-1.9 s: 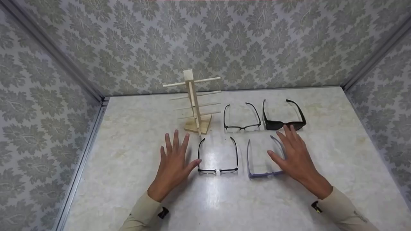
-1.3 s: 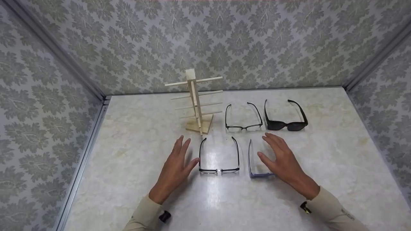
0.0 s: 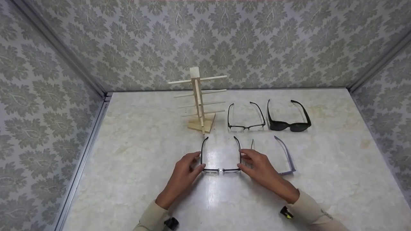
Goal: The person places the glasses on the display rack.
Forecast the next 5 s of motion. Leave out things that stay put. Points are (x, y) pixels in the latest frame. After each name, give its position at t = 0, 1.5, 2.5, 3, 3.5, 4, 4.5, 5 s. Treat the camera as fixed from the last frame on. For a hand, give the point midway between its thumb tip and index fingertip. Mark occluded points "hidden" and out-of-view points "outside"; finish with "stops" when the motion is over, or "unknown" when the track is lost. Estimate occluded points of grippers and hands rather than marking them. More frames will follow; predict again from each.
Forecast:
black half-rim eyeglasses: (221, 170) (218, 166) (209, 148) (207, 140) (205, 135) (203, 132) stops
left hand: (199, 158) (197, 158) (188, 141) (186, 132) (185, 127) (183, 123) (183, 123) (180, 125)
right hand: (234, 157) (230, 153) (220, 136) (217, 128) (216, 123) (215, 120) (214, 119) (218, 117)

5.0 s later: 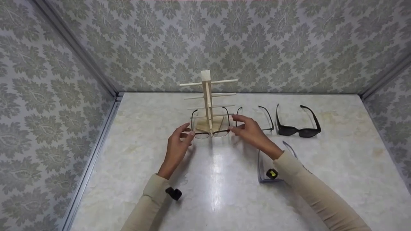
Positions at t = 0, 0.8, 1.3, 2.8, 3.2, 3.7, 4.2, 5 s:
blue-framed sunglasses: (279, 180) (279, 180) (279, 180) (279, 180) (282, 180) (281, 180) (277, 178) (259, 171)
left hand: (189, 126) (203, 144) (216, 151) (251, 166) (256, 169) (260, 170) (254, 168) (238, 159)
right hand: (227, 120) (255, 131) (267, 138) (295, 160) (292, 163) (290, 165) (287, 165) (272, 158)

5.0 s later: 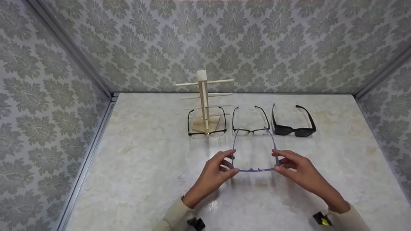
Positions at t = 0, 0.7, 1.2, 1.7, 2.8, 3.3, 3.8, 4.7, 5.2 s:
blue-framed sunglasses: (256, 170) (241, 167) (230, 163) (220, 157) (212, 137) (210, 131) (208, 126) stops
left hand: (234, 159) (219, 155) (208, 153) (196, 146) (189, 126) (187, 119) (185, 115) stops
right hand: (269, 158) (255, 153) (244, 149) (234, 143) (226, 123) (224, 117) (222, 113) (220, 111) (223, 109)

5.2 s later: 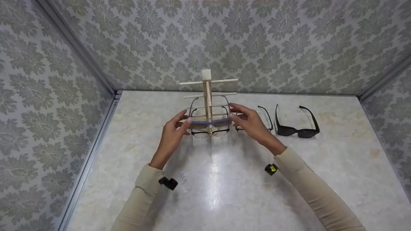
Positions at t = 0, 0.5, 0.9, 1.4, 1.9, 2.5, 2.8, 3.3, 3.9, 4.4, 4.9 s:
thin dark-framed eyeglasses: (255, 130) (255, 130) (255, 130) (255, 130) (255, 130) (255, 130) (255, 130) (255, 131) (257, 137) (259, 143) (260, 150)
left hand: (186, 113) (186, 132) (204, 144) (221, 153) (229, 152) (233, 141) (236, 135) (238, 132) (237, 136) (237, 139) (238, 143)
right hand: (227, 109) (243, 116) (250, 126) (262, 130) (270, 136) (267, 133) (266, 130) (266, 129) (269, 135) (272, 141) (274, 144)

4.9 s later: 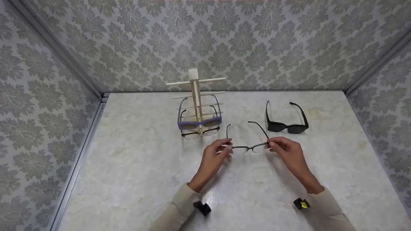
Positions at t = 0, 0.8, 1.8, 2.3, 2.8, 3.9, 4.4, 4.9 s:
thin dark-framed eyeglasses: (250, 148) (247, 149) (244, 147) (235, 145) (226, 145) (212, 143) (207, 137) (202, 129)
left hand: (228, 141) (226, 138) (221, 137) (211, 137) (200, 137) (185, 134) (179, 128) (174, 120)
right hand: (264, 141) (265, 141) (264, 138) (256, 135) (246, 135) (233, 133) (227, 125) (223, 117)

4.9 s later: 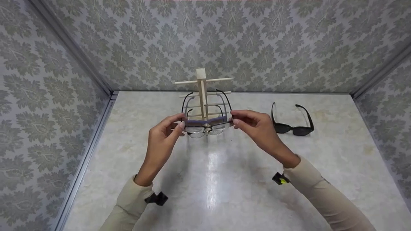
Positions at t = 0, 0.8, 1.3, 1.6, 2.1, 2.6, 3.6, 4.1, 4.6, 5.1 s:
thin dark-framed eyeglasses: (208, 127) (207, 115) (205, 112) stops
left hand: (181, 118) (181, 106) (180, 102) (180, 103) (180, 103) (180, 102) (176, 120) (192, 133) (206, 138) (216, 140)
right hand: (228, 116) (226, 106) (223, 102) (224, 102) (222, 103) (223, 104) (237, 109) (248, 117) (262, 124) (276, 130)

